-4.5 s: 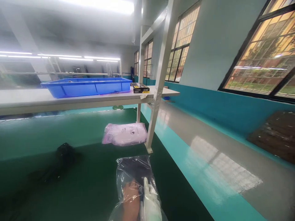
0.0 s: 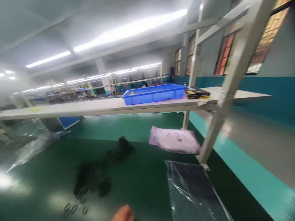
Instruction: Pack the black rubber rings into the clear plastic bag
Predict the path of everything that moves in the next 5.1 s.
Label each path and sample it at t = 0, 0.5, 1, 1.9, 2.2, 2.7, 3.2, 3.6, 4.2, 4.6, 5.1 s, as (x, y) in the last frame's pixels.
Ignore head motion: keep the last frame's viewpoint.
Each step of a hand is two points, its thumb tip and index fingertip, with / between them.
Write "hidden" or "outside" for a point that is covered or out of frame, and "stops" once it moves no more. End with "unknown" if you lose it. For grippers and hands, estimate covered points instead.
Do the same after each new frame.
large stack of black rubber rings: hidden hidden (124, 180) (131, 190) (123, 192) (125, 192) (126, 190) (126, 192) (126, 191) (123, 191) (123, 191)
small bunch of black rubber rings: hidden (108, 153) (112, 163) (121, 188) (121, 194) hidden hidden hidden hidden hidden hidden
small bunch of black rubber rings: hidden hidden (121, 157) (121, 157) (121, 157) (121, 157) (120, 157) (123, 170) (122, 179) (125, 196) hidden

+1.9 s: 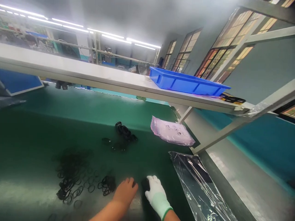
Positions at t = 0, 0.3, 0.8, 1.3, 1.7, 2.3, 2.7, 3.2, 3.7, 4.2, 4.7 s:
large stack of black rubber rings: (147, 185) (139, 189) (141, 188) (141, 187) (141, 188) (141, 187) (139, 188) (138, 188) (138, 187) (138, 187) (136, 189)
small bunch of black rubber rings: (133, 184) (134, 190) hidden hidden hidden hidden hidden hidden hidden hidden hidden
small bunch of black rubber rings: (123, 147) (123, 147) (123, 147) (121, 147) (127, 162) (126, 170) (132, 189) hidden hidden hidden hidden
small bunch of black rubber rings: (115, 147) (115, 147) (115, 147) (115, 147) (115, 147) (115, 147) (115, 147) (115, 147) (114, 144) (125, 195) (130, 190)
left hand: (130, 195)/(138, 186) (133, 204)/(136, 179) (138, 202)/(139, 179) (124, 152)/(126, 151) (124, 163)/(127, 160) (127, 179)/(128, 162) (132, 205)/(134, 178) (134, 207)/(135, 180) (118, 149)/(117, 143) (123, 203)/(132, 182) (128, 207)/(130, 180)
right hand: (150, 194)/(147, 178) (144, 191)/(142, 180) (142, 187)/(139, 182) (142, 188)/(140, 183) (141, 187)/(140, 182) (141, 187)/(140, 182) (142, 188)/(140, 183) (139, 188)/(140, 183) (138, 193)/(139, 186) stops

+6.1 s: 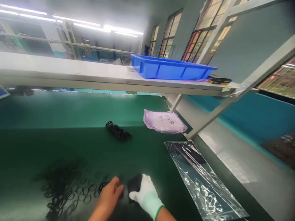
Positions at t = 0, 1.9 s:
small bunch of black rubber rings: (120, 186) (129, 187)
left hand: (121, 179)/(122, 181) (127, 201)/(130, 178)
right hand: (136, 194)/(145, 174) (132, 199)/(147, 173)

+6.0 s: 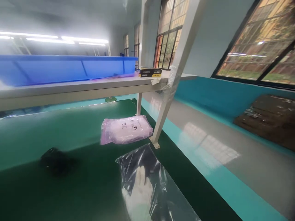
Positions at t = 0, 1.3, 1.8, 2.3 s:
clear plastic bag: (150, 187) (150, 179) (149, 175) (147, 172)
large stack of black rubber rings: (137, 171) (139, 174) (141, 168) (142, 162)
left hand: (149, 185)/(150, 176) (131, 185)/(129, 188) unknown
right hand: (129, 187)/(139, 167) (145, 178)/(148, 173) unknown

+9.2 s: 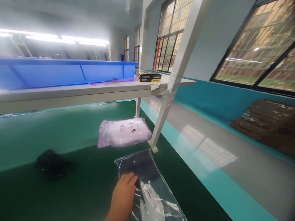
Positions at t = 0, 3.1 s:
small bunch of black rubber rings: (47, 155) (38, 152)
left hand: (131, 186)/(137, 180) (49, 149)/(50, 147)
right hand: (145, 199)/(142, 183) (76, 166)/(80, 154)

